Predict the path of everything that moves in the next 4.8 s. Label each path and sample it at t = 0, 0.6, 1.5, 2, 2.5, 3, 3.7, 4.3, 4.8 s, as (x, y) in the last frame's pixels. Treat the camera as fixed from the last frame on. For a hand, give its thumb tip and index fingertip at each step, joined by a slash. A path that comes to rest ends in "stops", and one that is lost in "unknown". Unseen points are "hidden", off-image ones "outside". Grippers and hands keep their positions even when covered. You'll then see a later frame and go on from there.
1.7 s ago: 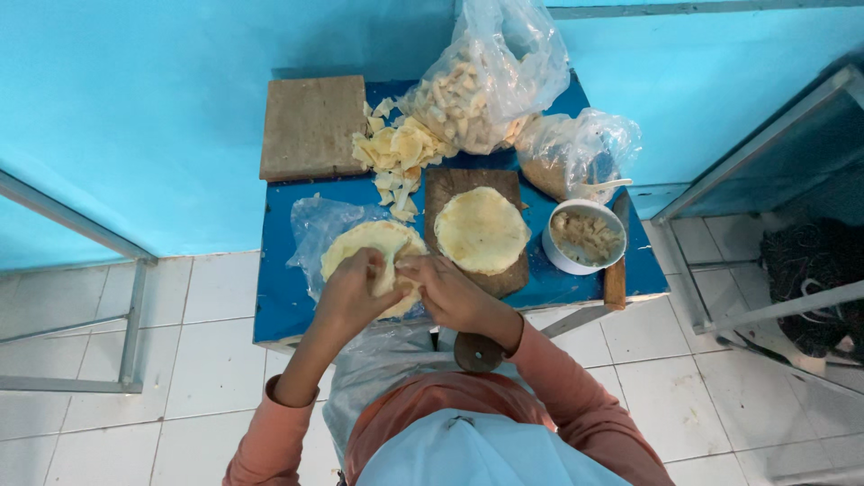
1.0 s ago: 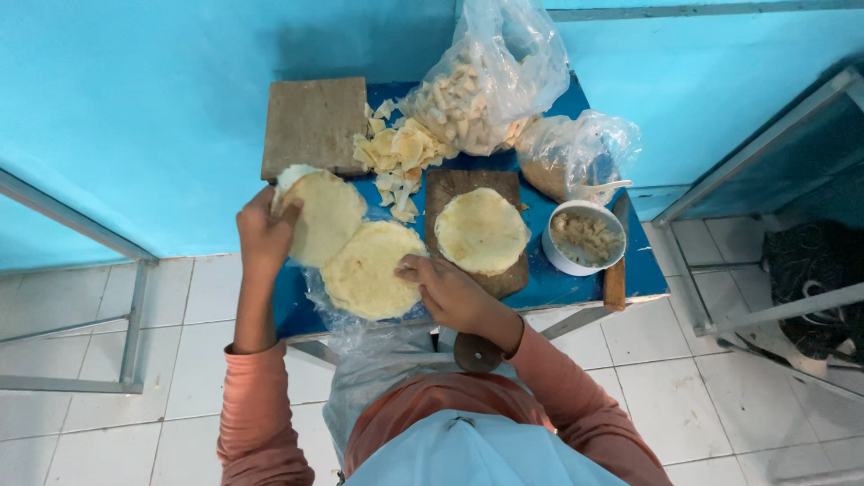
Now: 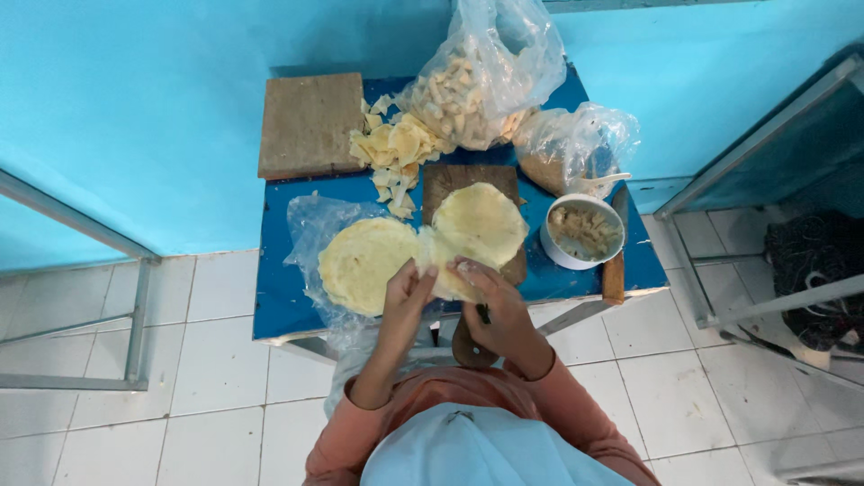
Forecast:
thin round pale yellow pastry wrapper: (447, 270) (439, 298) (460, 290) (461, 296) (460, 294) (464, 307) (473, 327) (459, 325) (468, 331)
left hand: (432, 269)/(443, 260) (403, 297)/(418, 272) (437, 290)/(448, 283) (438, 302)/(440, 312) (449, 315)/(448, 319) (447, 307)/(448, 305) (463, 327)/(451, 327) (455, 310)/(445, 314) (465, 320)/(465, 309)
right hand: (470, 296)/(468, 269) (469, 299)/(494, 246) (453, 332)/(469, 291) (449, 329)/(475, 290) (459, 327)/(485, 297) (483, 305)/(494, 276) (465, 327)/(486, 273) (472, 315)/(481, 279) (474, 311)/(497, 277)

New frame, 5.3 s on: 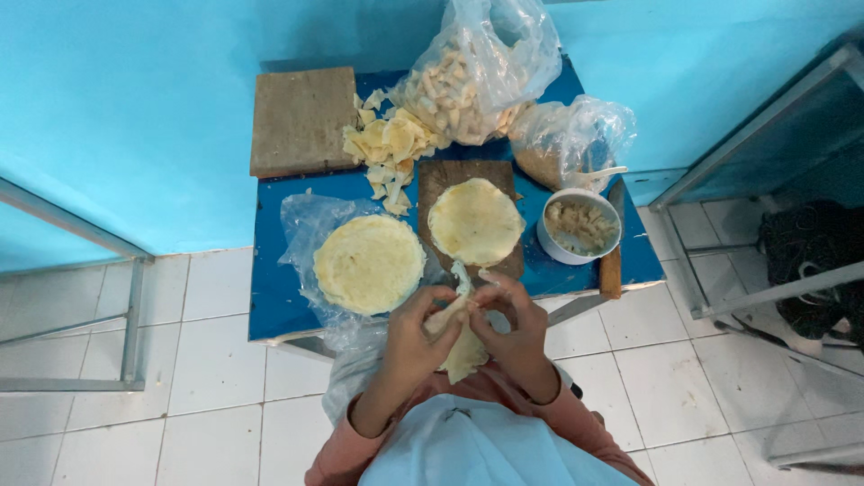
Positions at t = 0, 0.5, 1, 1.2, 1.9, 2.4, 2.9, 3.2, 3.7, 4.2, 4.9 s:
thin round pale yellow pastry wrapper: (460, 331) (462, 331) (464, 331) (462, 331) (451, 286) (445, 287) (438, 286) (446, 289) (473, 333) (471, 324) (468, 307)
left hand: (458, 312)/(450, 297) (457, 313)/(452, 307) (458, 318)/(452, 309) (455, 314)/(450, 308) (460, 312)/(458, 287) (438, 298)/(441, 279) (428, 285)/(431, 264) (439, 288)/(423, 260) (454, 308)/(447, 307) (447, 304)/(438, 302) (445, 316)/(436, 305)
right hand: (470, 307)/(487, 272) (468, 309)/(485, 269) (470, 313)/(490, 267) (472, 306)/(490, 264) (460, 315)/(476, 259) (474, 306)/(488, 258) (457, 359)/(468, 299) (469, 318)/(484, 281) (488, 311)/(475, 261) (491, 305)/(503, 269) (500, 295)/(520, 261)

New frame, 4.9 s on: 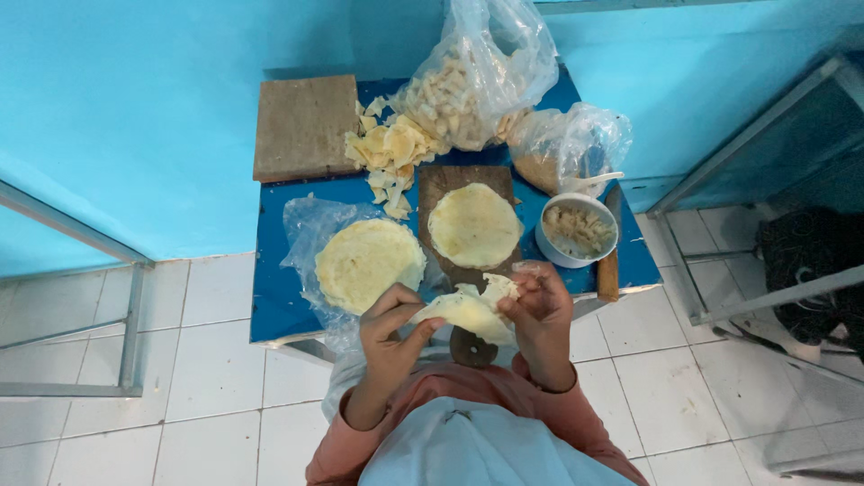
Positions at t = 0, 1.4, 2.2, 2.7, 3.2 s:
thin round pale yellow pastry wrapper: (467, 312) (443, 336) (449, 342) (445, 330) (455, 337)
right hand: (499, 300)/(518, 266) (464, 339)/(477, 273) (470, 332)/(484, 285) (476, 331)/(478, 272) (473, 326)/(481, 279)

